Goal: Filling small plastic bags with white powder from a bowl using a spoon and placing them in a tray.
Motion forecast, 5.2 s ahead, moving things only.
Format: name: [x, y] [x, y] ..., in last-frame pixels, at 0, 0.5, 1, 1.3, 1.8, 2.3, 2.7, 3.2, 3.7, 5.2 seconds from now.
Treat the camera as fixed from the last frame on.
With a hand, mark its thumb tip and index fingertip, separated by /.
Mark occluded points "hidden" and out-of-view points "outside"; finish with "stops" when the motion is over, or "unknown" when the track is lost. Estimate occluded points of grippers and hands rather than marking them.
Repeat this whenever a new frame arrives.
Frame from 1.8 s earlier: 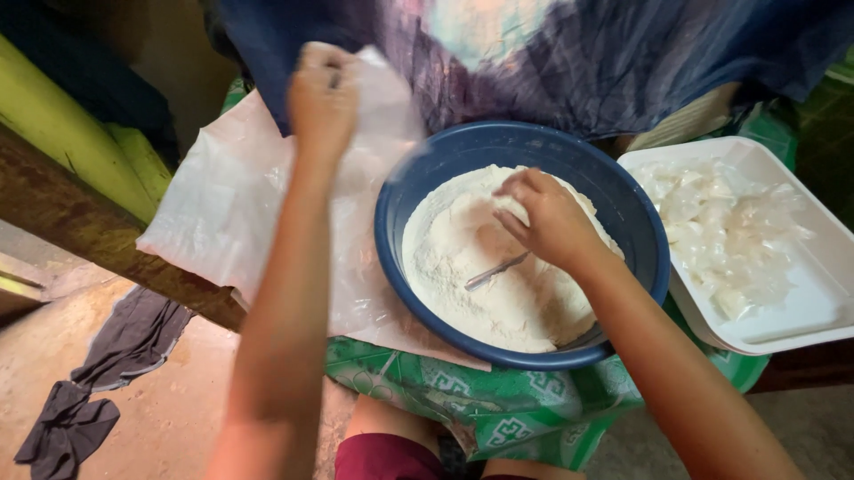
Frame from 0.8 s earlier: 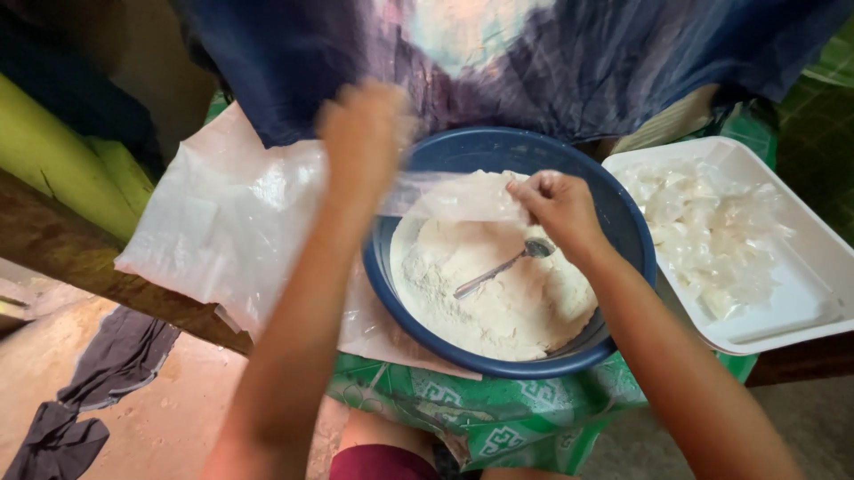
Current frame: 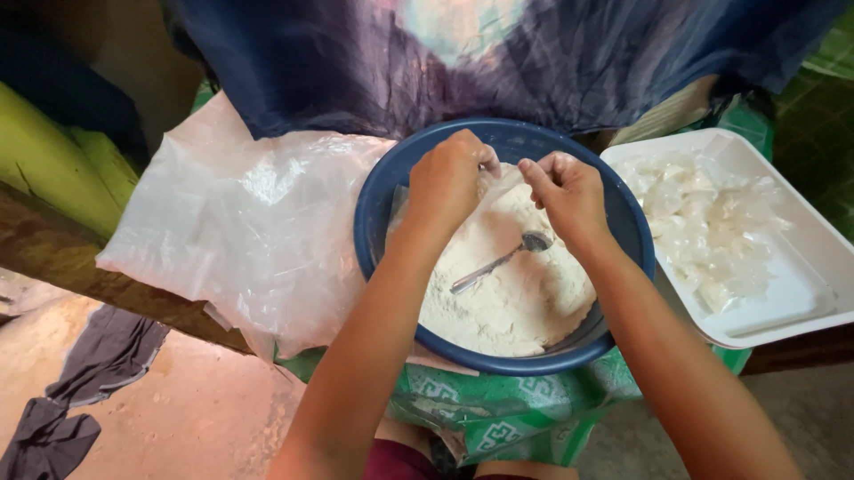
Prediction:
metal spoon: [504, 261] [464, 282] [554, 198] [520, 168] [549, 167] [581, 122] [518, 131] [505, 126] [573, 131] hidden
small clear plastic bag: [496, 187] [468, 139] [454, 142] [458, 145] [473, 147] [488, 167] [495, 166] [489, 169] [468, 126] [466, 140]
left hand: [488, 177]/[491, 171] [458, 130]/[474, 121] [439, 124]/[453, 111] [443, 130]/[454, 112] [458, 143]/[472, 126] [501, 161]/[497, 152] [503, 164]/[497, 144] [495, 153]/[495, 137] [467, 120]/[462, 95] [470, 130]/[461, 98]
right hand: [522, 163]/[527, 182] [481, 283]/[479, 270] [551, 153]/[567, 161] [562, 135]/[556, 154] [596, 127]/[586, 143] [654, 71]/[626, 91] [528, 63]/[548, 70] [511, 48]/[535, 48] [610, 71]/[607, 99] [554, 165]/[546, 153]

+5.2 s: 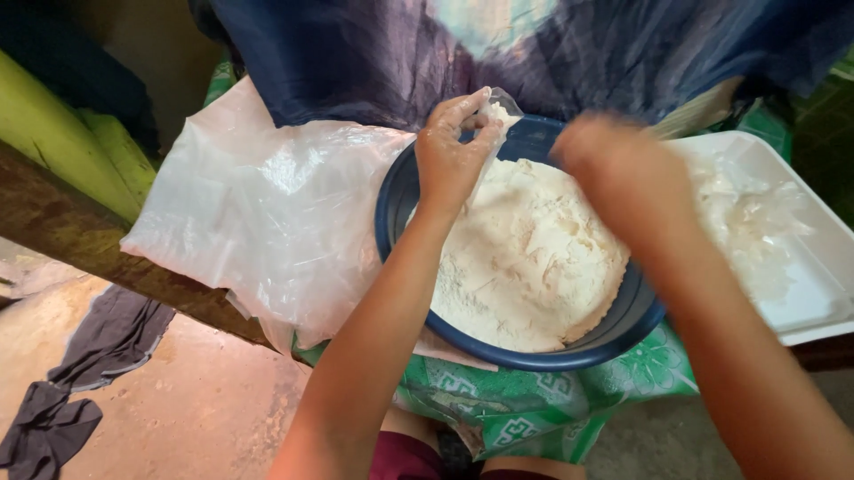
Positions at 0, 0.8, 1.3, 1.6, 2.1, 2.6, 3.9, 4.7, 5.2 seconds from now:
small clear plastic bag: [491, 133] [514, 110] [531, 101] [515, 163] [499, 170] [526, 183] [523, 149] [514, 168] [680, 119]
left hand: [495, 123]/[488, 90] [513, 118]/[491, 75] [538, 165]/[537, 143] [497, 181]/[508, 188] [478, 166]/[479, 164] [518, 170]/[527, 161] [528, 157]/[523, 159] [506, 152]/[502, 155] [483, 129]/[483, 131]
right hand: [581, 161]/[572, 149] [553, 47]/[559, 46] unknown

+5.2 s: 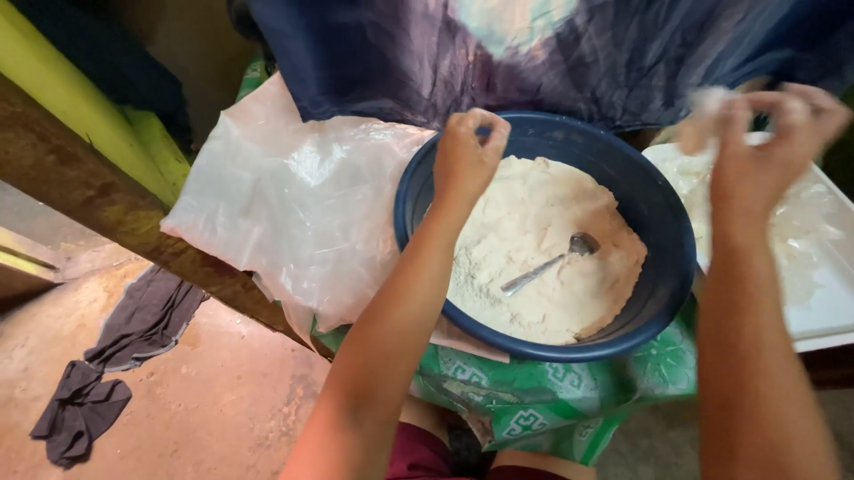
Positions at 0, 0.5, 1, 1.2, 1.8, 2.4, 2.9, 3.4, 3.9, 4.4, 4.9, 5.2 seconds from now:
metal spoon: [551, 264] [551, 264] [551, 264] [551, 264] [551, 264] [551, 264] [551, 264] [551, 264] [551, 264] [551, 264] [522, 284] [521, 284]
small clear plastic bag: hidden hidden hidden [335, 87] [527, 128] [492, 120] [463, 146] [459, 147] [475, 124] [467, 158] [522, 139] [525, 146]
left hand: [503, 125]/[503, 128] [404, 139]/[400, 133] [323, 155]/[313, 149] [332, 97]/[322, 91] [523, 104]/[511, 95] [441, 88]/[407, 77] [574, 150]/[570, 135] [552, 171]/[553, 154] [540, 149]/[546, 146] [540, 174]/[541, 159] [517, 137]/[521, 131] [519, 138]/[523, 132]
right hand: [736, 99]/[745, 103] [582, 197]/[584, 188] [579, 205]/[577, 200] [574, 205]/[574, 199] [533, 154]/[548, 155] [544, 158]/[551, 149] [552, 166]/[553, 170] [561, 141]/[562, 166] [545, 163]/[554, 169] [554, 160]/[562, 169] [538, 277]/[539, 260] [532, 274]/[532, 256]

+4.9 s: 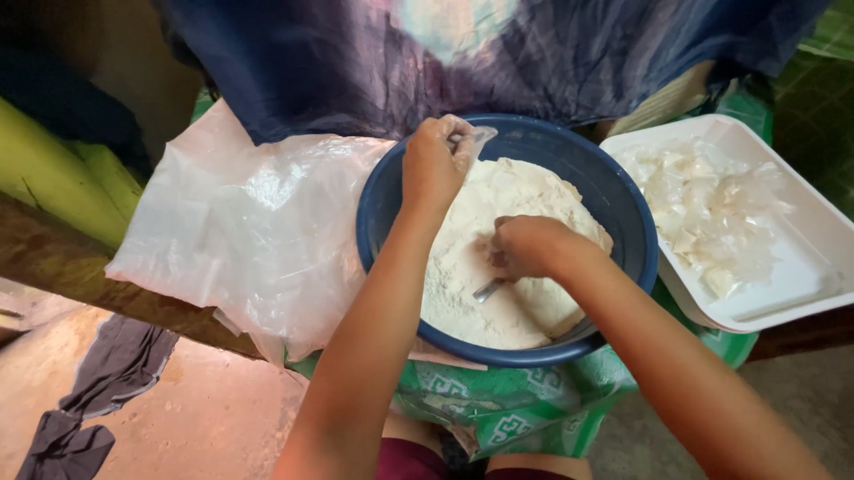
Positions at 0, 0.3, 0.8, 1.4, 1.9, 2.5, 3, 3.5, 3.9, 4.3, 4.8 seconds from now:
metal spoon: [490, 288] [488, 288] [564, 198] [535, 193] [554, 165] [545, 110] [512, 144] [497, 148] [543, 96] [541, 170] [561, 126]
small clear plastic bag: [472, 144] [476, 151] [471, 153] [460, 149] [470, 154] [492, 162] [490, 174] [486, 183] [470, 143] [460, 126] [468, 133]
left hand: [467, 143]/[470, 136] [469, 144]/[472, 137] [466, 141]/[467, 137] [457, 127]/[454, 121] [467, 138]/[466, 129] [490, 146]/[488, 140] [482, 159]/[475, 152] [480, 158]/[473, 155] [453, 118]/[449, 118] [446, 111]/[441, 108] [453, 117]/[449, 112]
right hand: [505, 279]/[504, 261] [499, 276]/[497, 259] [558, 165]/[562, 170] [556, 163]/[555, 176] [582, 136]/[569, 147] [574, 71]/[563, 91] [503, 64]/[521, 67] [489, 69]/[506, 74] [570, 32]/[582, 72] [561, 132]/[550, 153] [606, 90]/[595, 101]

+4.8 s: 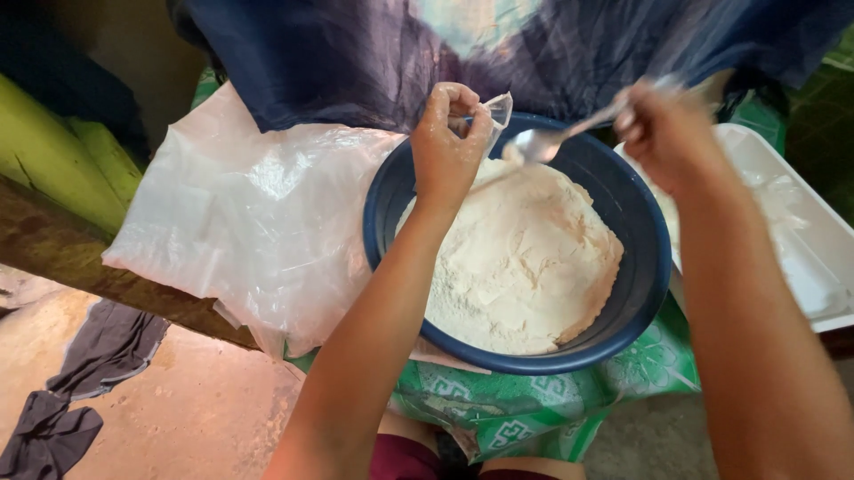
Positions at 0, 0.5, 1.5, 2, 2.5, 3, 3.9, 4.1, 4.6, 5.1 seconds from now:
metal spoon: [584, 125] [548, 67] [537, 177] [549, 67] [535, 190] [524, 276] stops
small clear plastic bag: [492, 128] [486, 137] [483, 127] [483, 132] [486, 121] [486, 119] [501, 171] [488, 170] [475, 155] [489, 167]
left hand: [478, 110]/[474, 105] [479, 111]/[469, 106] [468, 110]/[463, 104] [475, 110]/[465, 105] [473, 102]/[461, 98] [478, 37]/[464, 27] [495, 178]/[495, 168] [489, 184]/[489, 162] [475, 136]/[478, 132] [487, 170]/[496, 154]
right hand: [633, 90]/[621, 101] [579, 25]/[574, 35] [570, 132]/[558, 151] [596, 27]/[580, 42] [530, 228]/[529, 228] [530, 117]/[537, 103] [534, 166]/[527, 144] [508, 170]/[510, 165] [477, 195]/[485, 214] [502, 163]/[501, 154]

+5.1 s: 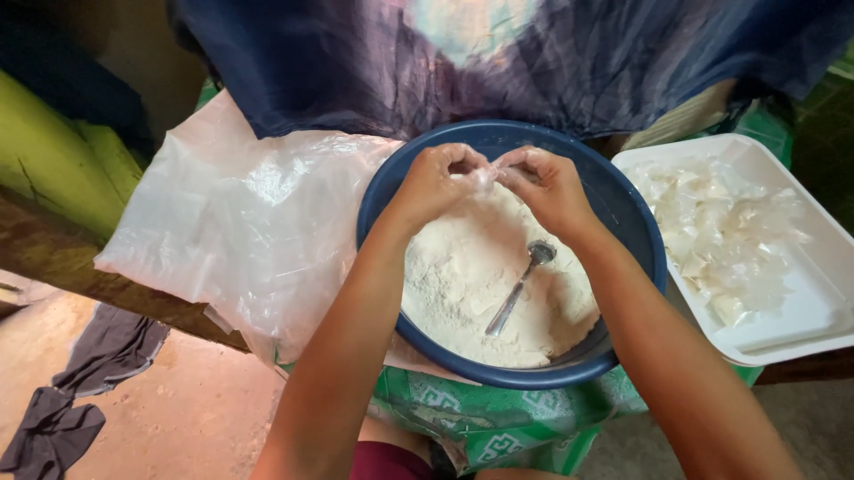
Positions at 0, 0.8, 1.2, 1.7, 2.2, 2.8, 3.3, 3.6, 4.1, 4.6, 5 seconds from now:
small clear plastic bag: [483, 177] [487, 164] [489, 156] [492, 154] hidden hidden hidden hidden hidden hidden hidden
small clear plastic bag: hidden hidden hidden hidden hidden hidden hidden hidden [298, 139] [285, 166] [310, 145]
left hand: [480, 181]/[490, 165] [492, 157]/[493, 152] [502, 165]/[500, 157] [494, 158]/[494, 154] [462, 164]/[479, 148] [469, 203]/[468, 185] [334, 181]/[318, 179] [318, 195]/[317, 193] [289, 134]/[284, 105] [272, 162]/[277, 149] [325, 178]/[315, 167]
right hand: [496, 173]/[495, 164] [495, 163]/[506, 168] [506, 161]/[514, 156] [501, 156]/[506, 152] [703, 98]/[715, 95] [498, 228]/[497, 222] [489, 223]/[485, 211] [485, 222]/[482, 214] stops

